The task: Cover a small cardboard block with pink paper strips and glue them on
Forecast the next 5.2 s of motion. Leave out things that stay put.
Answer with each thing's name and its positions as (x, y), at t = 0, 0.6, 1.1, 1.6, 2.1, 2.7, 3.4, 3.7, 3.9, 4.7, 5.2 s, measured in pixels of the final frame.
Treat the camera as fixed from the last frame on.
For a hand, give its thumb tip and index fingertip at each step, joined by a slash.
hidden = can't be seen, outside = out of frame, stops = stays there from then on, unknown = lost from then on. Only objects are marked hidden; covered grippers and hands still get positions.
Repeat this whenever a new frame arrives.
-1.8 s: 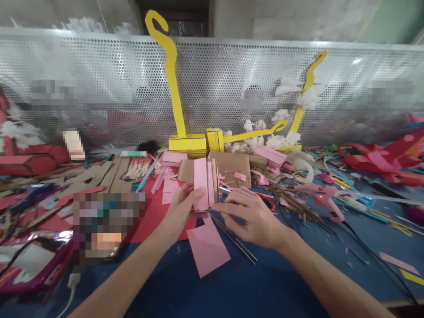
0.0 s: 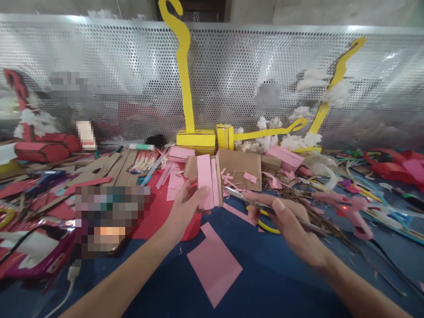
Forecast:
small cardboard block covered with pink paper: (209, 182) (210, 183) (208, 181) (207, 181) (208, 182) (211, 183) (214, 185) (215, 186) (216, 187) (218, 191) (220, 193)
slim metal craft knife: (278, 213) (258, 212) (261, 216) (262, 217) (262, 216) (263, 212) (264, 210) (264, 207) (266, 205) (269, 202) (273, 199)
left hand: (209, 186)/(204, 179) (210, 188)/(207, 180) (208, 186)/(204, 178) (207, 186)/(203, 178) (207, 186)/(203, 178) (210, 187)/(206, 179) (214, 188)/(210, 179) (214, 191)/(212, 179) (214, 190)/(213, 181) (218, 193)/(215, 183) (219, 195)/(216, 184)
right hand: (270, 199)/(245, 201) (252, 200)/(248, 208) (251, 205)/(247, 211) (253, 208)/(248, 214) (254, 206)/(248, 212) (255, 202)/(251, 210) (257, 200)/(253, 208) (259, 198)/(255, 206) (260, 196)/(257, 204) (262, 192)/(260, 202) (266, 190)/(262, 195)

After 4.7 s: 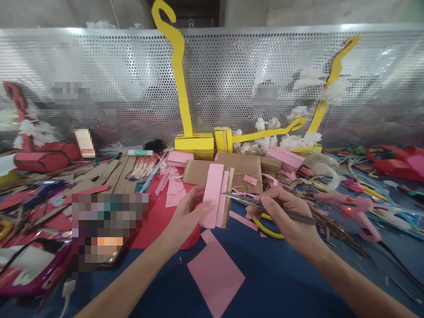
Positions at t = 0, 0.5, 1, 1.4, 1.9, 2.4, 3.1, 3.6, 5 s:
small cardboard block covered with pink paper: (217, 196) (220, 198) (219, 199) (219, 199) (221, 201) (219, 199) (220, 201) (217, 198) (207, 188)
slim metal craft knife: (269, 208) (273, 205) (274, 203) (274, 201) (277, 198) (271, 204) (276, 197) (268, 208) (262, 220)
left hand: (217, 199)/(214, 188) (218, 201)/(215, 189) (217, 202)/(215, 190) (217, 202)/(214, 189) (217, 205)/(216, 192) (215, 203)/(215, 189) (216, 205)/(217, 190) (216, 200)/(214, 189) (203, 192)/(202, 184)
right hand: (262, 197)/(261, 207) (266, 194)/(263, 200) (267, 193)/(265, 199) (267, 191)/(263, 196) (272, 189)/(266, 193) (267, 195)/(263, 201) (272, 188)/(268, 193) (262, 197)/(261, 207) (255, 209)/(254, 220)

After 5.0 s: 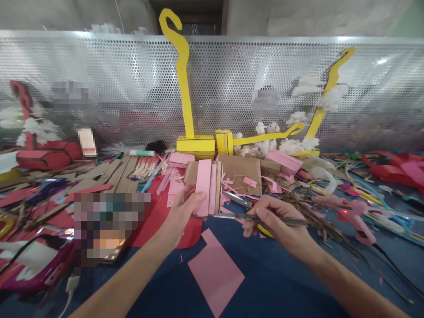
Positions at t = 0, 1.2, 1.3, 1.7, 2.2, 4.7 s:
slim metal craft knife: (261, 219) (257, 226) (257, 226) (256, 226) (266, 217) (266, 215)
right hand: (255, 209)/(254, 220) (249, 218)/(245, 229) (249, 218)/(245, 229) (247, 216)/(244, 226) (259, 207)/(257, 215) (263, 207)/(261, 219)

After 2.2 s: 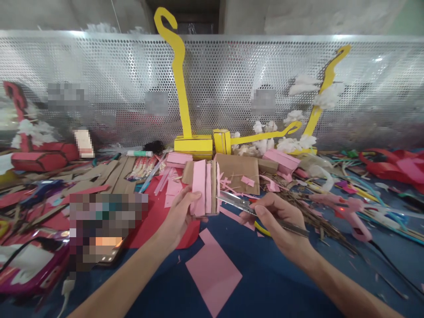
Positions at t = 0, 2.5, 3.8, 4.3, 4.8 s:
small cardboard block covered with pink paper: (205, 188) hidden (202, 186) (201, 184) (196, 181)
slim metal craft knife: (262, 216) (263, 214) (268, 219) (273, 223) (262, 248)
right hand: (256, 206)/(254, 214) (259, 206)/(258, 218) (255, 207)/(255, 219) (258, 212)/(255, 223) (246, 240)/(238, 232)

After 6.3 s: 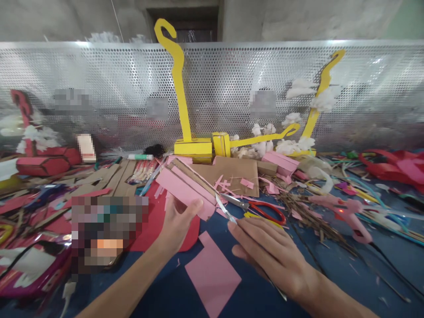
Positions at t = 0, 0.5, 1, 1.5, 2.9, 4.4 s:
small cardboard block covered with pink paper: (187, 189) (188, 189) (190, 189) (190, 189) (205, 200) (205, 199)
slim metal craft knife: (250, 246) (250, 245) (252, 242) (252, 241) (263, 221) (262, 223)
left hand: (199, 197)/(188, 178) (200, 198)/(190, 181) (201, 197)/(192, 182) (201, 197)/(194, 181) (218, 220)/(211, 201) (214, 214)/(204, 192)
right hand: (240, 246)/(232, 230) (241, 246)/(232, 230) (242, 247)/(234, 229) (244, 246)/(235, 227) (241, 218)/(238, 211) (250, 219)/(251, 226)

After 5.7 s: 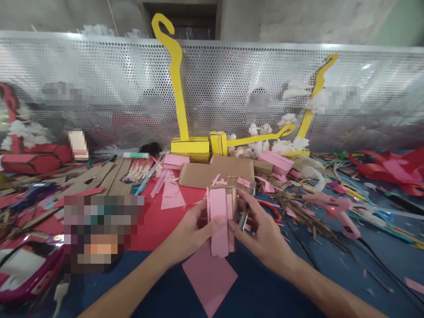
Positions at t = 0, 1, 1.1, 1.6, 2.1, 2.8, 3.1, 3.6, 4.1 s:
small cardboard block covered with pink paper: (221, 221) (227, 229) (227, 231) (225, 226) (222, 220) (224, 217) stops
slim metal craft knife: (246, 212) (256, 212) (257, 213) (253, 210) (253, 209) (257, 215) (257, 215) (256, 219) (256, 221)
left hand: (225, 218)/(227, 202) (231, 233)/(231, 210) (232, 235)/(231, 212) (228, 224)/(230, 208) (226, 223)/(224, 200) (227, 230)/(225, 202) (228, 230)/(225, 200) (228, 228)/(223, 201) (226, 226)/(222, 201)
right hand: (231, 223)/(234, 189) (241, 211)/(239, 201) (242, 210)/(240, 202) (238, 212)/(237, 201) (233, 223)/(235, 205) (239, 218)/(241, 216) (238, 219)/(238, 212) (239, 218)/(234, 203) (238, 217)/(232, 200)

